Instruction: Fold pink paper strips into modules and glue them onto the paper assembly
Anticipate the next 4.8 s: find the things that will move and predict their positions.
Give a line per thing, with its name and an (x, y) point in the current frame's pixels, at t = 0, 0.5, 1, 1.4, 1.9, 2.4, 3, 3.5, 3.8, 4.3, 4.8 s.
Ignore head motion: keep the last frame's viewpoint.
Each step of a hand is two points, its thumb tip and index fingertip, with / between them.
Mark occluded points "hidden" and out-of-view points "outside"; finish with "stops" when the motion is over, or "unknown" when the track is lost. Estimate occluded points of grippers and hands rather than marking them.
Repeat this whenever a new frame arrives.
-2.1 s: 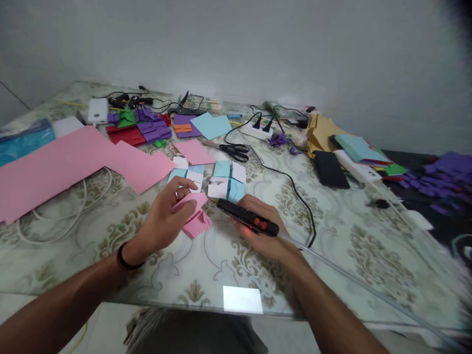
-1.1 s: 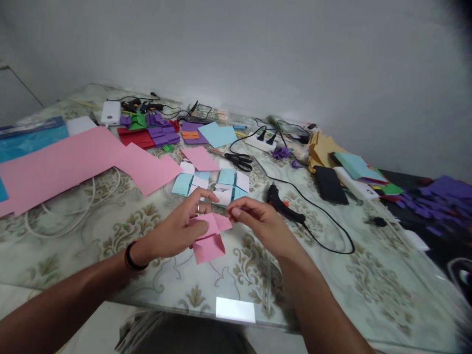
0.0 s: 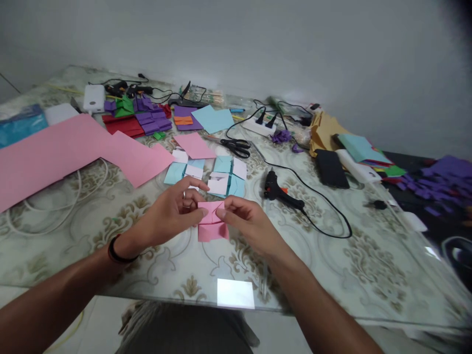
left hand: (207, 212)/(207, 193) (212, 214)/(210, 209) (212, 218)/(204, 225) (213, 219)/(203, 226) (209, 219)/(200, 225) (211, 214)/(205, 220) (210, 211)/(207, 218) (214, 212)/(212, 221) (211, 214)/(210, 222) (212, 220)/(208, 226) (209, 220)/(201, 229)
right hand: (215, 211)/(222, 218) (215, 211)/(227, 222) (217, 210)/(226, 223) (220, 207)/(225, 224) (218, 208)/(219, 216) (229, 198)/(226, 207) (215, 212)/(221, 222) (217, 210)/(225, 227) (214, 214)/(224, 226) (218, 209)/(218, 215) (232, 200)/(226, 207)

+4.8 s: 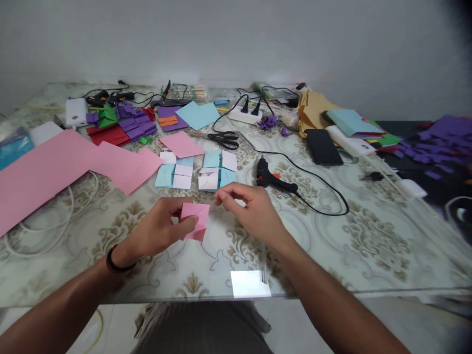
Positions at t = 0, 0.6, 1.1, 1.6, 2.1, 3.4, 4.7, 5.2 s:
folded pink paper module: (195, 220) (197, 211) (202, 211) (204, 208) (196, 219) (194, 203) (190, 209) (190, 208)
left hand: (198, 218)/(192, 228) (200, 204)/(195, 222) (199, 202)/(196, 219) (177, 185)/(172, 212) (196, 209)/(183, 222) (192, 195)/(187, 207) (194, 199)/(194, 202) (193, 197)/(191, 202)
right hand: (219, 195)/(215, 203) (220, 194)/(227, 213) (206, 205)/(217, 216) (209, 203)/(218, 215) (210, 207)/(210, 217) (204, 209)/(201, 198) (215, 200)/(216, 204) (218, 198)/(225, 206)

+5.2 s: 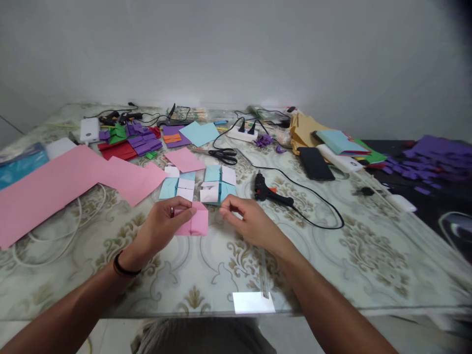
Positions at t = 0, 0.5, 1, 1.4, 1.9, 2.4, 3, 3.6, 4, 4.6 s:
folded pink paper module: (193, 219) (196, 225) (197, 228) (197, 227) (197, 227) (197, 226) (197, 227) (197, 225) (198, 223) (193, 222)
black hot glue gun: (268, 192) (268, 192) (268, 192) (268, 192) (268, 192) (268, 192) (268, 192) (265, 189) (264, 185) (249, 209)
left hand: (196, 209)/(194, 214) (200, 213)/(197, 220) (201, 216)/(197, 222) (200, 215)/(197, 222) (200, 214)/(197, 221) (201, 214)/(197, 220) (201, 215)/(197, 221) (200, 214)/(197, 217) (196, 213)/(193, 217) (192, 211)/(184, 220)
right hand: (220, 211)/(226, 218) (266, 177)/(269, 180) (254, 183)/(258, 188) (251, 193)/(257, 194) (256, 197)/(260, 201) (257, 200)/(262, 206) (277, 199)/(271, 212) (264, 196)/(266, 186) (265, 196)/(266, 187) (230, 214)/(241, 219)

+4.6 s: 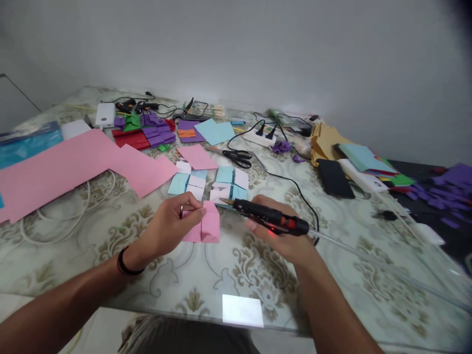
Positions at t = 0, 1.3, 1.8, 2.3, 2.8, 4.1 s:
black hot glue gun: (270, 217) (254, 224) (257, 222) (257, 222) (258, 222) (249, 228)
left hand: (203, 210)/(194, 218) (202, 212)/(199, 215) (202, 209)/(197, 215) (201, 207)/(196, 213) (198, 201)/(193, 207) (199, 202)/(195, 214)
right hand: (245, 220)/(256, 226) (233, 223)/(246, 232) (236, 222)/(247, 231) (236, 220)/(252, 230) (236, 221)/(250, 229) (232, 228)/(244, 237)

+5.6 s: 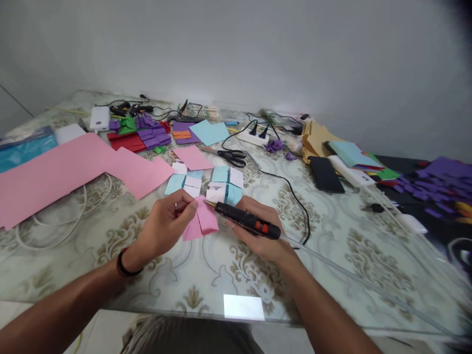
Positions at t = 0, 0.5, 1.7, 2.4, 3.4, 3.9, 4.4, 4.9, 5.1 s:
folded pink paper module: (201, 219) (199, 217) (201, 214) (207, 224) (211, 234) (209, 234) (209, 234) (213, 237) (212, 237)
black hot glue gun: (247, 220) (244, 220) (274, 197) (281, 201) stops
left hand: (196, 202)/(191, 214) (194, 200)/(191, 212) (196, 198)/(193, 208) (204, 207)/(201, 216) (206, 217)/(216, 220) (208, 221)/(213, 221) (209, 226)/(214, 218) (213, 226)/(212, 233) (213, 226)/(211, 232)
right hand: (228, 219)/(240, 227) (227, 220)/(240, 227) (278, 202)/(275, 193) (223, 214)/(222, 223) (225, 220)/(220, 219) (219, 225)/(217, 221) (215, 223)/(221, 230) (217, 227)/(220, 235) (218, 224)/(219, 235)

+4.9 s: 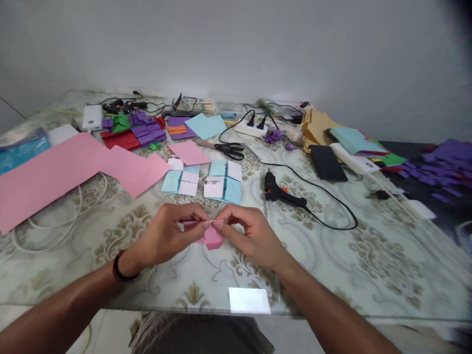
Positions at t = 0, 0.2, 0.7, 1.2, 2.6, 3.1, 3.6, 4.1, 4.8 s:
folded pink paper module: (209, 233) (209, 233) (207, 231) (213, 225) (201, 216) (197, 207) (192, 202) (192, 202) (189, 199)
black hot glue gun: (280, 193) (280, 193) (280, 193) (280, 193) (280, 193) (274, 189) (277, 184) (277, 194) (243, 222)
left hand: (209, 222)/(209, 228) (209, 221)/(208, 228) (208, 219)/(208, 230) (206, 219)/(200, 232) (198, 205)/(183, 220) (201, 204)/(196, 209) (196, 203)/(195, 209) (191, 205)/(189, 209) (190, 198)/(188, 203)
right hand: (213, 222)/(217, 230) (214, 219)/(216, 230) (211, 223)/(220, 235) (213, 220)/(221, 231) (219, 210)/(220, 222) (279, 186)/(273, 173) (280, 196)/(277, 185) (250, 202)/(258, 205) (226, 228)/(246, 234)

